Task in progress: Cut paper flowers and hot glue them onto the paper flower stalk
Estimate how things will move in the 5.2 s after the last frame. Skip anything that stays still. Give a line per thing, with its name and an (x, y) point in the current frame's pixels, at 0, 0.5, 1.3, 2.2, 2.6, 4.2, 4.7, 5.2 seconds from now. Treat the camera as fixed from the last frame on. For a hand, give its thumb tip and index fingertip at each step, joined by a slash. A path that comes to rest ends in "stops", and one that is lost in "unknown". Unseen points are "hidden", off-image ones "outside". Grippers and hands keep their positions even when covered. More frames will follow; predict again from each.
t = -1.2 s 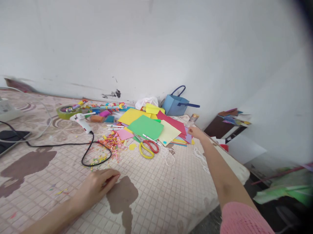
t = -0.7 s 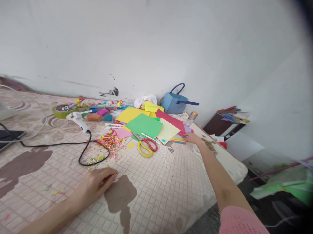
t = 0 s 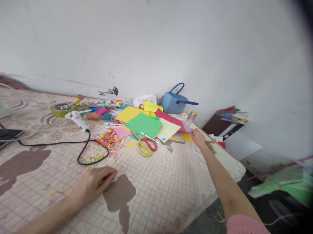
red paper sheet: (173, 121) (187, 121) (188, 104) (136, 150) (135, 150) hidden (137, 153) (137, 152)
right hand: (189, 133)/(190, 131) (200, 110)/(201, 111) (232, 76)/(226, 78) (123, 197)/(119, 181) (164, 164)/(157, 158) (182, 139)/(182, 139) (178, 139)/(177, 138) (174, 136)/(173, 133)

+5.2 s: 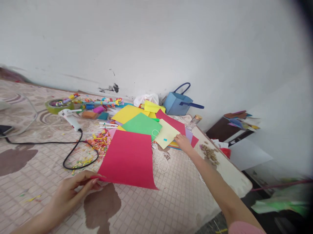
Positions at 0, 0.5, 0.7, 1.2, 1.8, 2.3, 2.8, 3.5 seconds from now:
red paper sheet: (130, 158) (128, 159) (128, 161) (125, 161) (125, 172) (105, 182) (89, 205) (84, 204)
scissors with red and yellow handles: (119, 176) (119, 176) (119, 176) (119, 176) (119, 176) (119, 176) (119, 176) (127, 165)
left hand: (99, 182)/(102, 180) (97, 183)/(102, 180) (97, 184)/(102, 182) (97, 192)/(104, 187) (86, 205)/(97, 196) (80, 194)/(88, 185) (49, 209)/(64, 193) (37, 227)/(56, 196)
right hand: (174, 141)/(173, 138) (173, 142)/(172, 139) (168, 174)/(161, 157) (152, 188)/(147, 186) (152, 191)/(147, 181) (122, 221)/(113, 204) (144, 154)/(145, 151) (140, 148)/(143, 147)

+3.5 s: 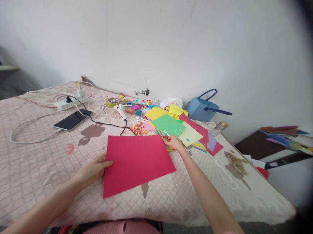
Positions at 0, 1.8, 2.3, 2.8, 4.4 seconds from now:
red paper sheet: (137, 161) (133, 150) (132, 153) (134, 157) (136, 154)
scissors with red and yellow handles: (166, 141) (177, 186) (152, 205) (178, 173) (162, 201)
left hand: (119, 162)/(121, 153) (121, 149)/(124, 141) (114, 152)/(117, 147) (115, 156)/(117, 146) (117, 157)/(118, 142)
right hand: (166, 141)/(168, 141) (180, 195)/(161, 187) (158, 233)/(136, 216) (173, 176)/(169, 173) (169, 216)/(148, 206)

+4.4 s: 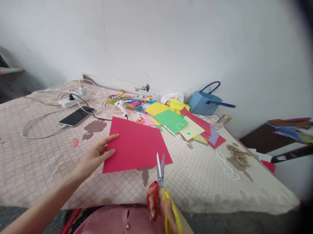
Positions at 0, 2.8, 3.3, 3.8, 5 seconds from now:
red paper sheet: (136, 146) (145, 124) (145, 126) stops
scissors with red and yellow handles: (161, 189) hidden hidden (156, 174) (155, 175)
left hand: (117, 149)/(118, 135) (116, 134)/(117, 121) (117, 136)/(118, 122) stops

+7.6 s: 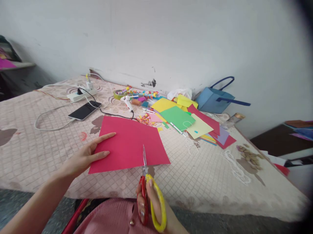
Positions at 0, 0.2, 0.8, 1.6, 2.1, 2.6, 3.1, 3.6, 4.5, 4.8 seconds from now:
red paper sheet: (129, 144) (129, 145) (127, 145) (127, 148) (126, 150) (126, 149) (124, 149) (124, 149) (122, 148) (120, 146)
scissors with red and yellow handles: (147, 176) (146, 176) (144, 175) (144, 177) (143, 172) (142, 173) (142, 171) (142, 172) (142, 170) (144, 178)
left hand: (112, 149)/(115, 134) (111, 150)/(114, 135) (110, 151)/(113, 135) (110, 152)/(112, 136) (109, 155)/(111, 139) (108, 156)/(111, 139) (107, 155)/(109, 138) (107, 156)/(109, 139) (106, 155)/(108, 138) (106, 150)/(107, 135)
right hand: (151, 180)/(138, 191) (149, 181)/(137, 192) (150, 178)/(135, 192) (151, 177)/(133, 192) (146, 172)/(131, 186) (144, 177)/(134, 188) (150, 170)/(131, 187) (145, 174)/(130, 187) (147, 168)/(129, 185) (149, 180)/(134, 194)

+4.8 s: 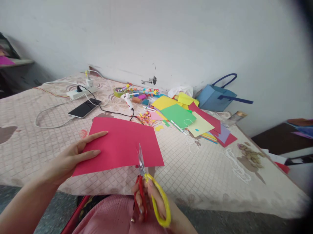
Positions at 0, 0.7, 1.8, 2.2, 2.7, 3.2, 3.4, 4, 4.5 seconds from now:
red paper sheet: (120, 144) (119, 149) (120, 153) (123, 154) (124, 153) (126, 155) (126, 155) (128, 157) (126, 159)
scissors with red and yellow handles: (144, 175) (153, 159) (140, 170) (143, 178) (149, 183) (153, 183) (150, 180) (145, 177) (144, 175)
left hand: (106, 148)/(107, 132) (104, 149)/(105, 138) (102, 153)/(103, 143) (103, 156)/(105, 142) (106, 153)/(107, 141) (107, 154)/(108, 142) (109, 155)/(109, 142) (110, 156)/(111, 144) (111, 159)/(112, 146)
right hand: (150, 178)/(134, 191) (161, 155)/(145, 173) (144, 165)/(131, 189) (148, 175)/(134, 199) (158, 180)/(143, 205) (162, 180)/(144, 208) (157, 176)/(141, 204) (155, 170)/(135, 198) (147, 174)/(133, 188)

